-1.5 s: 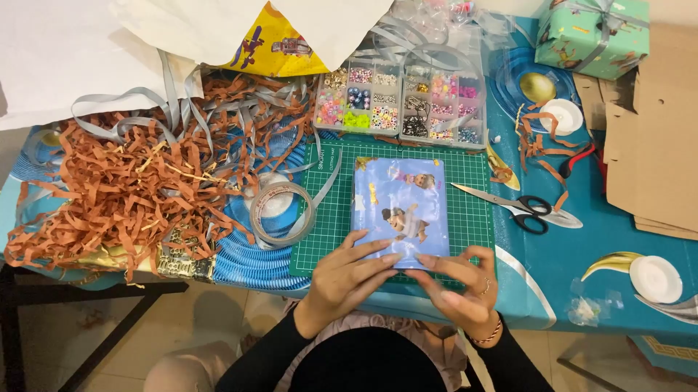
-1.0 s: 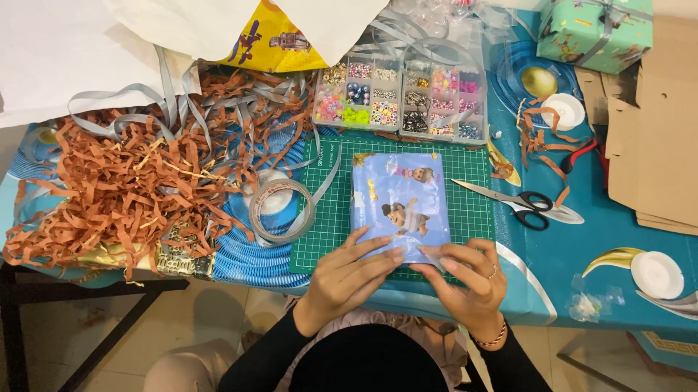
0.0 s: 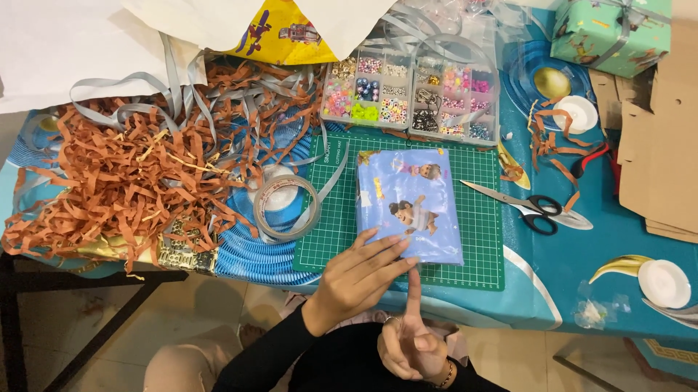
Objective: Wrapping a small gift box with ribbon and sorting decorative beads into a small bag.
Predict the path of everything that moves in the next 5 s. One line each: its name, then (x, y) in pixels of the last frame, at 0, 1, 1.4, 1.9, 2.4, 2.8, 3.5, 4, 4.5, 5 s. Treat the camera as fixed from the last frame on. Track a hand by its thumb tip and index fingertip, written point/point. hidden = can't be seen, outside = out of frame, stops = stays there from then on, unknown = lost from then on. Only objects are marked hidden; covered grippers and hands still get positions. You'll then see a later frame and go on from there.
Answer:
left hand: (401, 267)/(413, 259) (390, 260)/(417, 252) (394, 263)/(417, 253) (392, 264)/(417, 252) (393, 263)/(418, 254) (404, 291)/(404, 248) (374, 269)/(356, 244) (369, 266)/(357, 253) (379, 293)/(357, 256) (345, 234)/(352, 201)
right hand: (416, 338)/(411, 269) (410, 319)/(406, 275) (426, 307)/(413, 273) (414, 300)/(408, 265) (425, 301)/(422, 266) (420, 283)/(436, 257) (448, 265)/(461, 264) (447, 265)/(460, 263) (429, 278)/(468, 274) (501, 240)/(462, 213)

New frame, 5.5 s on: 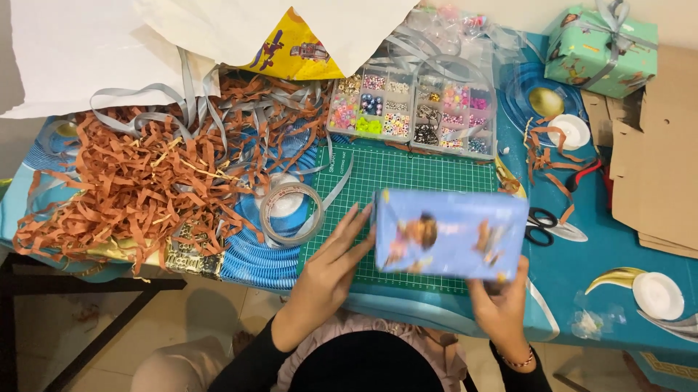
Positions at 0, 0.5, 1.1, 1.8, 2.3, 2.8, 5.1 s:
blue cartoon-wrapped gift box: (449, 234) (432, 255) (421, 241) (421, 272) (424, 288) (413, 252) (415, 247)
left hand: (356, 253)/(376, 231) (380, 253)/(385, 232) (374, 212)/(368, 173) (363, 241)/(365, 224) (351, 251)/(361, 237) (250, 146)/(252, 136) unknown
right hand: (468, 274)/(494, 255) (485, 266)/(480, 245) (483, 227)/(465, 186) (461, 284)/(471, 218) (468, 290)/(470, 230) (450, 273)/(454, 239) unknown

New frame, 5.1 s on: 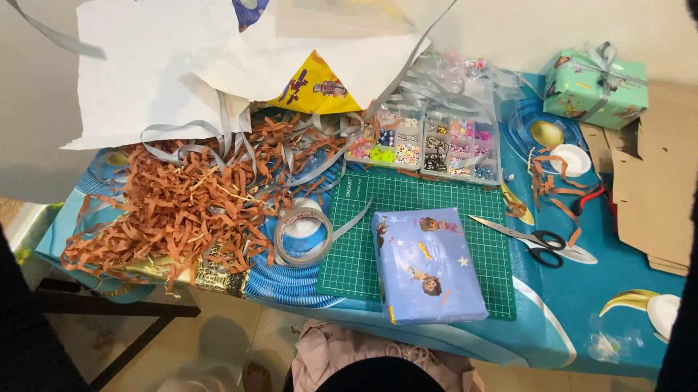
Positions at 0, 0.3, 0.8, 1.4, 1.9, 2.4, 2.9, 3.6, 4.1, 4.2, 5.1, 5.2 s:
blue cartoon-wrapped gift box: (429, 266) (429, 266) (429, 266) (429, 266) (418, 278) (460, 301) (441, 259) (428, 236) stops
long silver-grey ribbon: hidden (472, 75) (459, 145) (441, 246) (458, 256) (424, 225) (368, 258) (362, 270) (362, 266) (362, 265) (470, 231) (469, 233)

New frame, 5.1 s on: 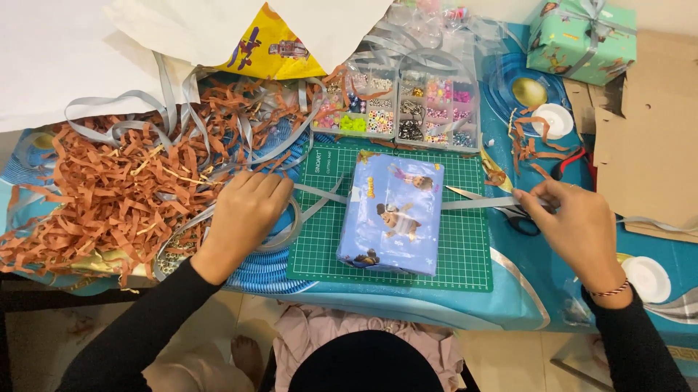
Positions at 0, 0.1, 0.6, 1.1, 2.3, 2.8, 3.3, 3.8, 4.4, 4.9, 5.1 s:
long silver-grey ribbon: (449, 205) (449, 208) (456, 222) (467, 235) (435, 121) (443, 191) (417, 206) (410, 213) (401, 220) stops
left hand: (283, 179)/(276, 199) (287, 184)/(272, 201) (297, 204)/(293, 217) (336, 55)/(395, 157) outside/(484, 29) (470, 55)/(440, 93) (442, 157)/(464, 135) (276, 180)/(284, 173) (300, 171)/(302, 162) (338, 196)/(339, 205) (327, 196)/(323, 210)
right hand: (518, 196)/(533, 210) (520, 199)/(539, 222) (579, 217)/(563, 238) (658, 171)/(590, 164) (526, 108)/(460, 61) (534, 140)/(501, 149) (472, 196)/(470, 174) (570, 250)/(541, 239) (588, 199)/(603, 174) (467, 238)/(463, 250) (484, 232)/(484, 253)

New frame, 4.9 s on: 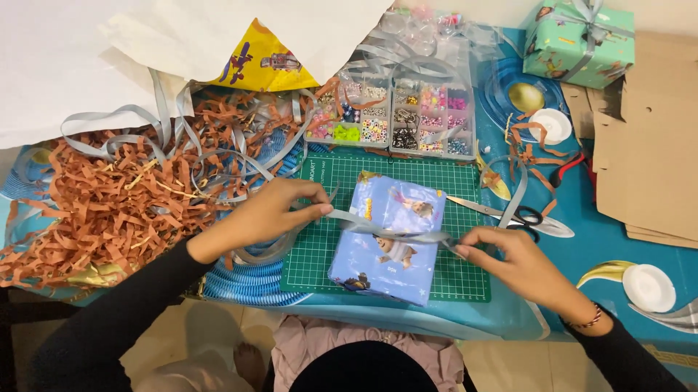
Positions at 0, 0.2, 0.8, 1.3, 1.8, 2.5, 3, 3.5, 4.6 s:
blue cartoon-wrapped gift box: (387, 238) (387, 238) (402, 247) (406, 255) (402, 255) (389, 241) (384, 251) stops
long silver-grey ribbon: (390, 233) (392, 229) (399, 237) (404, 252) (406, 255) (395, 234) (388, 244) (383, 248) (383, 253)
left hand: (328, 208)/(331, 217) (318, 209)/(314, 222) (302, 239)/(292, 246) (327, 238)/(325, 248) (334, 210)/(329, 227) (308, 227)/(304, 246) (292, 250)/(274, 264) (292, 252)/(275, 266) (298, 233)/(282, 243)
right hand: (462, 248)/(458, 261) (479, 242)/(480, 264) (489, 237)/(488, 248) (511, 278)/(515, 294) (477, 295)/(488, 310) (465, 242)/(483, 263) (486, 238)/(512, 261) (472, 259)/(487, 282) (469, 251)/(474, 267)

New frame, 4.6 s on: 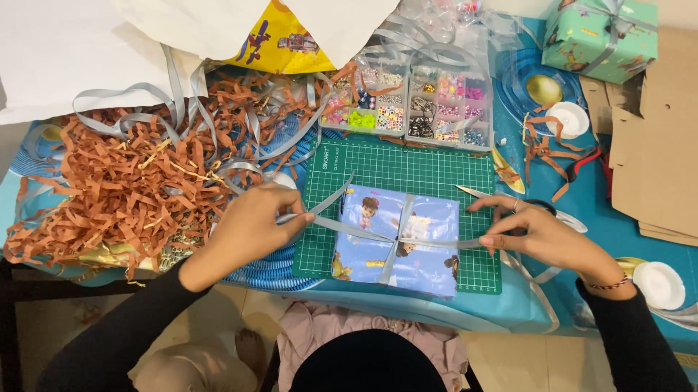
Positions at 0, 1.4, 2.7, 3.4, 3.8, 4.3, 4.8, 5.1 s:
long silver-grey ribbon: (397, 241) (422, 233) (394, 229) (394, 238) (392, 240) (398, 229) (415, 242) (408, 247)
left hand: (313, 218)/(296, 228) (329, 208)/(322, 218) (387, 280)/(404, 247) (411, 202)/(398, 187) (407, 207)/(402, 182) (353, 172)/(364, 152) (469, 245)/(507, 224) (541, 201)/(613, 148)
right hand: (483, 242)/(487, 258) (480, 243)/(472, 250) (468, 280)/(451, 270) (466, 279)/(447, 270) (526, 252)/(505, 242) (576, 214)/(587, 207) (472, 222)/(472, 197) (428, 144)/(449, 123)

